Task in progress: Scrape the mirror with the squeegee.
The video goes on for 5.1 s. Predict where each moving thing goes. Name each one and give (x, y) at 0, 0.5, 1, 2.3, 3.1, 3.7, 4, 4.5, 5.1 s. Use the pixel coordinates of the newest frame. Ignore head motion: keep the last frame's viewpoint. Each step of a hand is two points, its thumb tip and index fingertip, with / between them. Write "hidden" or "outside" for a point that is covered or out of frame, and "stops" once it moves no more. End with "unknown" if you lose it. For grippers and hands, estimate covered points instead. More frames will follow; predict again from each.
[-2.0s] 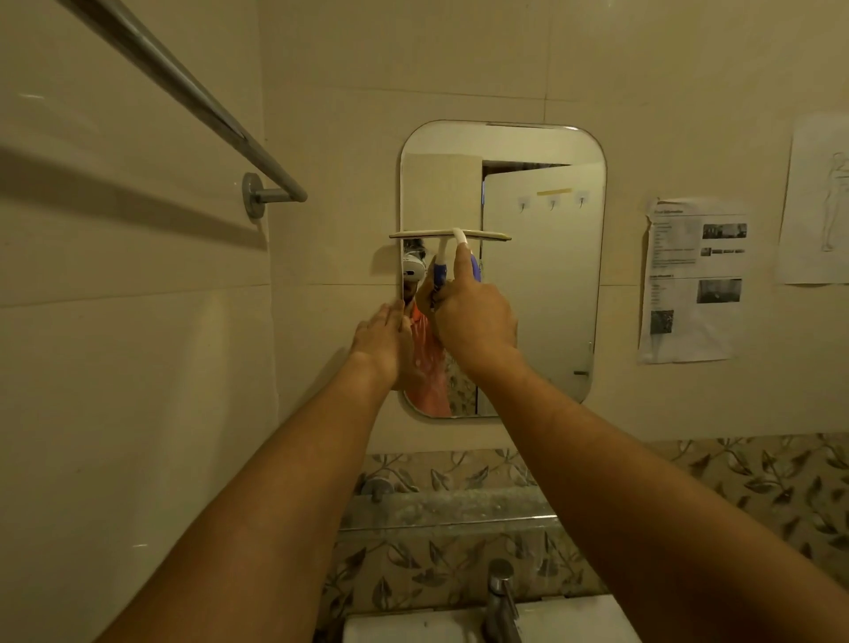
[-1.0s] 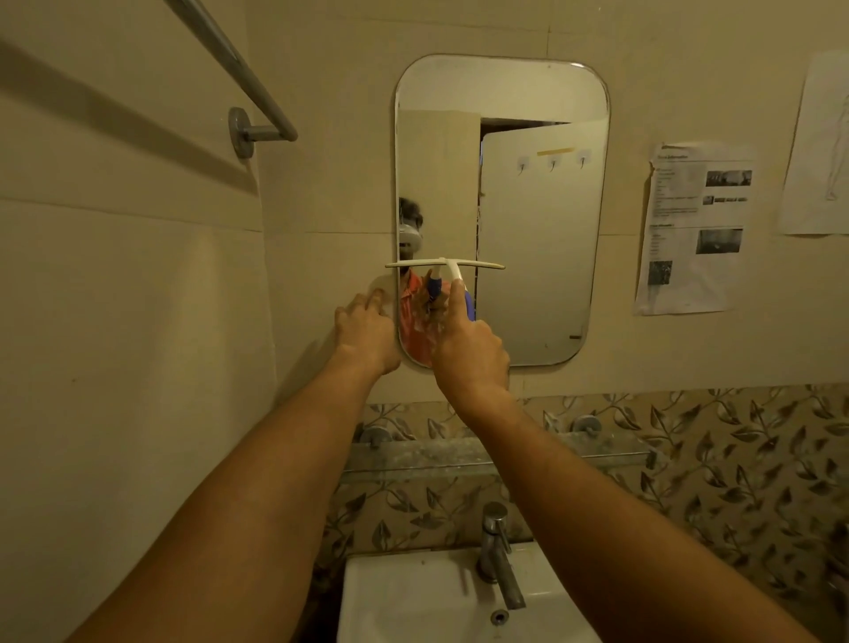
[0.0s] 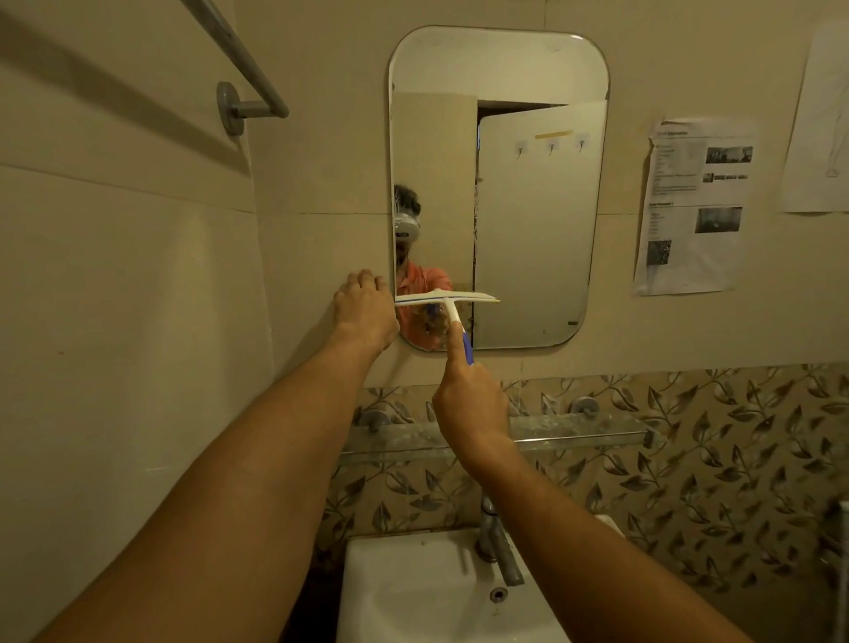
white squeegee with blue handle: (451, 309) (456, 349) (523, 202) (502, 180) (492, 278) (493, 322) (498, 347) (492, 256) (428, 137)
left hand: (383, 313)/(375, 274) (394, 319)/(386, 278) (401, 278)/(402, 234) (411, 279)/(402, 231) (413, 302)/(410, 248) (412, 310)/(405, 252) (410, 309)/(405, 254) (392, 274)/(378, 229) (344, 262)/(334, 220)
right hand: (455, 383)/(464, 316) (463, 416)/(470, 359) (529, 241)/(536, 196) (505, 235)/(517, 174) (500, 341)/(508, 278) (498, 384)/(510, 321) (508, 406)/(516, 350) (499, 316)/(512, 253) (434, 206)/(441, 143)

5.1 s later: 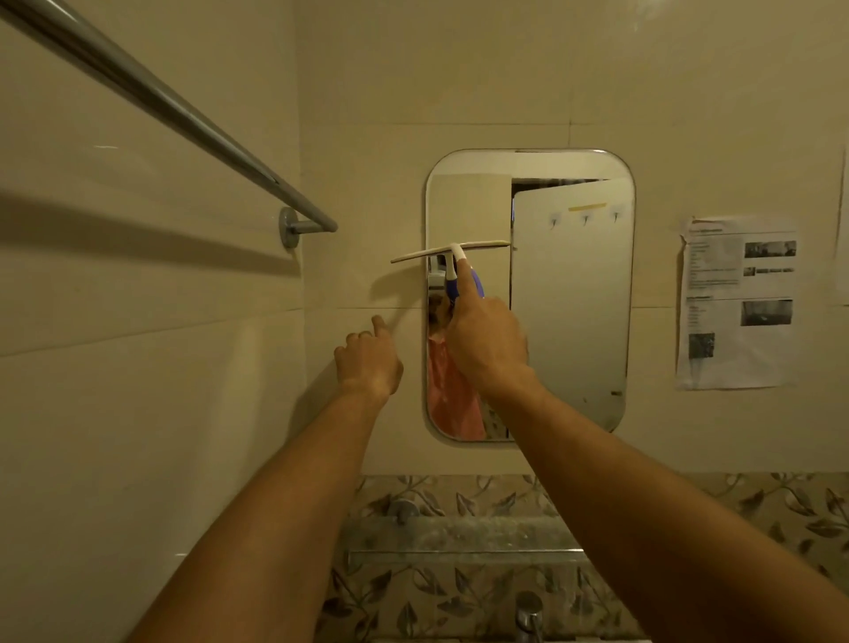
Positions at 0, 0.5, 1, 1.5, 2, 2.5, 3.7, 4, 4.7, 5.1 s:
white squeegee with blue handle: (458, 253) (451, 288) (450, 339) (454, 393) (466, 434) (511, 459) (491, 155) (486, 156) (475, 270) (481, 304)
left hand: (378, 357)/(371, 316) (388, 337)/(376, 300) (393, 351)/(385, 313) (405, 374)/(396, 331) (404, 372)/(401, 336) (413, 368)/(410, 339) (425, 326)/(418, 299) (425, 323)/(418, 306) (423, 332)/(419, 314) (414, 322)/(404, 286)
right hand: (462, 313)/(470, 258) (448, 354)/(461, 295) (451, 410)/(464, 348) (458, 471)/(466, 404) (473, 510)/(484, 446) (525, 524)/(530, 458) (493, 221)/(501, 156) (489, 224)/(499, 155) (466, 331)/(487, 278) (470, 364)/(493, 302)

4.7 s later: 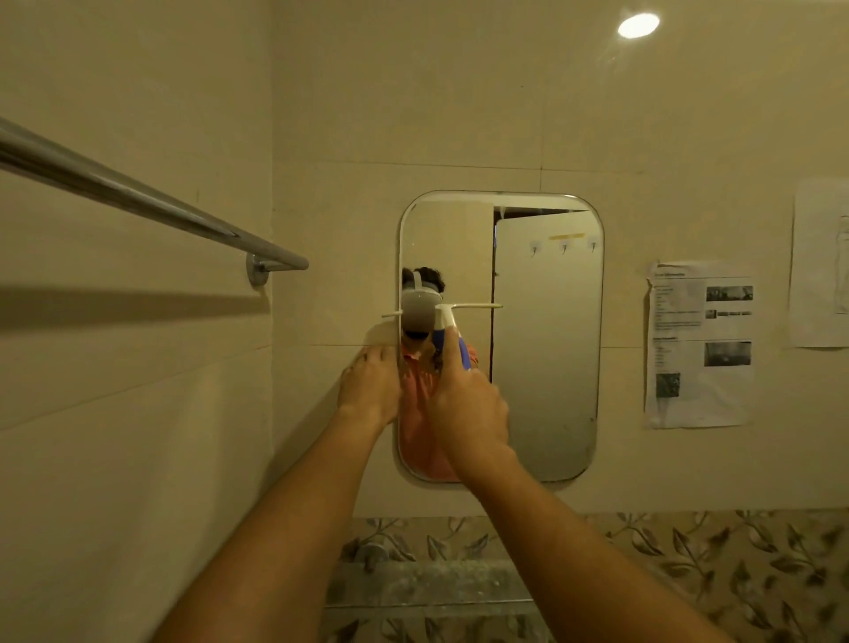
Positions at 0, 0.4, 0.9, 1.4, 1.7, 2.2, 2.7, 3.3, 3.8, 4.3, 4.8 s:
white squeegee with blue handle: (447, 316) (453, 350) (468, 183) (457, 219) (459, 272) (464, 345) (487, 229) (464, 240) (469, 320) (488, 317) (486, 189)
left hand: (395, 372)/(392, 353) (386, 362)/(377, 325) (398, 365)/(393, 324) (394, 365)/(379, 320) (393, 357)/(372, 310) (395, 369)/(377, 319) (402, 372)/(389, 325) (398, 367)/(380, 314) (393, 367)/(377, 317) (399, 371)/(381, 320) (407, 371)/(394, 315)
right hand: (437, 377)/(459, 323) (440, 412)/(465, 349) (476, 242)/(482, 182) (459, 296)/(468, 226) (457, 342)/(471, 281) (463, 422)/(477, 357) (489, 298)/(502, 234) (468, 316)/(479, 253) (490, 396)/(491, 342) (507, 387)/(509, 329) (491, 254)/(497, 194)

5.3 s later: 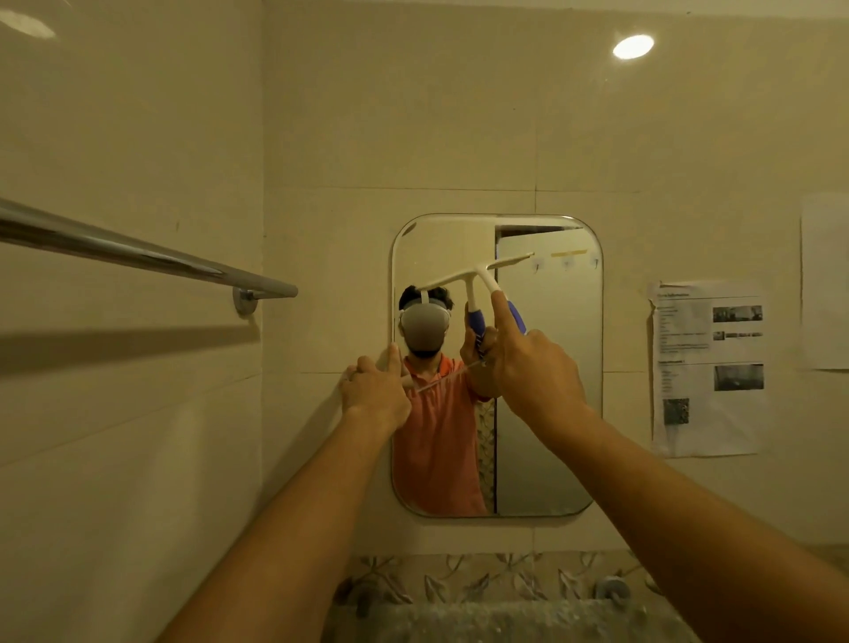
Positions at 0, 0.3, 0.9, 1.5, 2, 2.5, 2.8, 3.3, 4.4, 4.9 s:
white squeegee with blue handle: (486, 277) (502, 324) (514, 290) (448, 223) (473, 290) (509, 354) (513, 333) (427, 261) (485, 377) (555, 238)
left hand: (395, 394)/(388, 341) (396, 398)/(389, 342) (397, 394)/(391, 341) (399, 394)/(390, 339) (385, 396)/(384, 344) (386, 398)/(379, 346) (386, 394)/(373, 344) (370, 390)/(354, 337) (376, 391)/(357, 335) (402, 383)/(400, 314)
right hand: (495, 341)/(506, 285) (519, 394)/(525, 334) (534, 343)/(536, 298) (469, 291)/(461, 227) (491, 361)/(492, 300) (537, 431)/(538, 367) (536, 399)/(542, 337) (446, 331)/(444, 271) (523, 457)/(524, 396) (560, 293)/(572, 241)

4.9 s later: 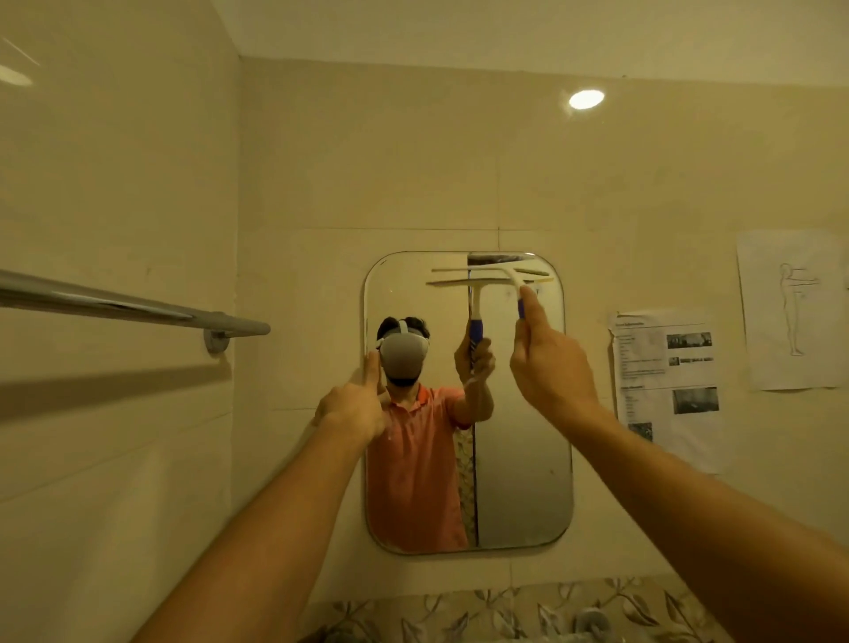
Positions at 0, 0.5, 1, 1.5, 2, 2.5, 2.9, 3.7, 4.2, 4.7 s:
white squeegee with blue handle: (512, 276) (514, 259) (522, 336) (529, 332) (483, 248) (488, 303) (493, 347) (550, 283) (565, 271) (532, 332)
right hand: (519, 326)/(528, 279) (516, 310)/(528, 260) (522, 396)/(543, 344) (533, 386)/(549, 339) (488, 295)/(494, 248) (495, 360)/(507, 309) (494, 413)/(514, 356) (554, 311)/(564, 284) (560, 307)/(581, 270) (516, 380)/(546, 336)

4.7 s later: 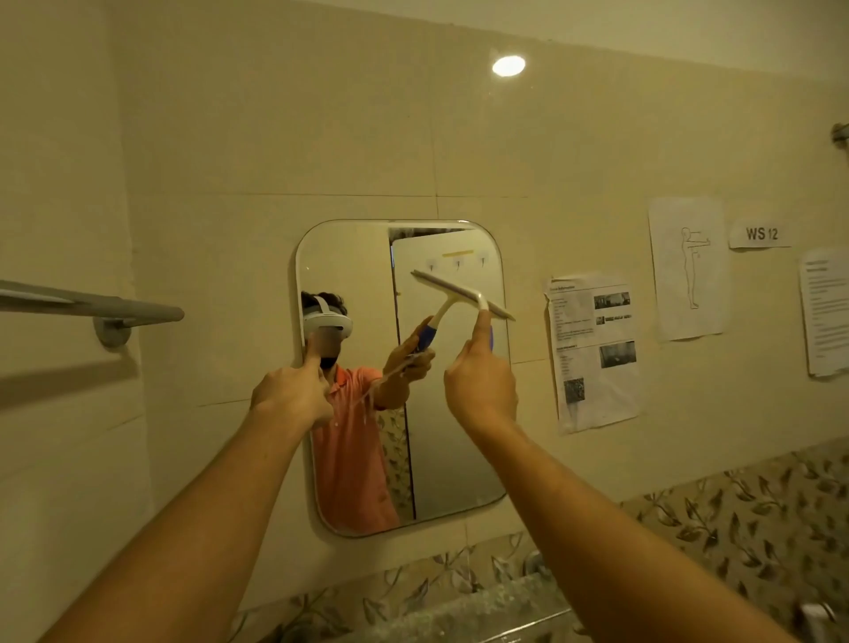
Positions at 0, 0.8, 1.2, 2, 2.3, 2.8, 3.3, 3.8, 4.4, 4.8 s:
white squeegee with blue handle: (479, 300) (506, 239) (487, 252) (465, 372) (499, 302) (490, 247) (480, 328) (475, 380) (498, 251) (490, 269)
right hand: (466, 350)/(493, 303) (508, 268)/(519, 236) (481, 301)/(499, 251) (465, 438)/(482, 379) (500, 339)/(510, 300) (481, 299)/(499, 245) (473, 381)/(493, 330) (466, 437)/(492, 386) (501, 282)/(506, 243) (485, 316)/(501, 262)

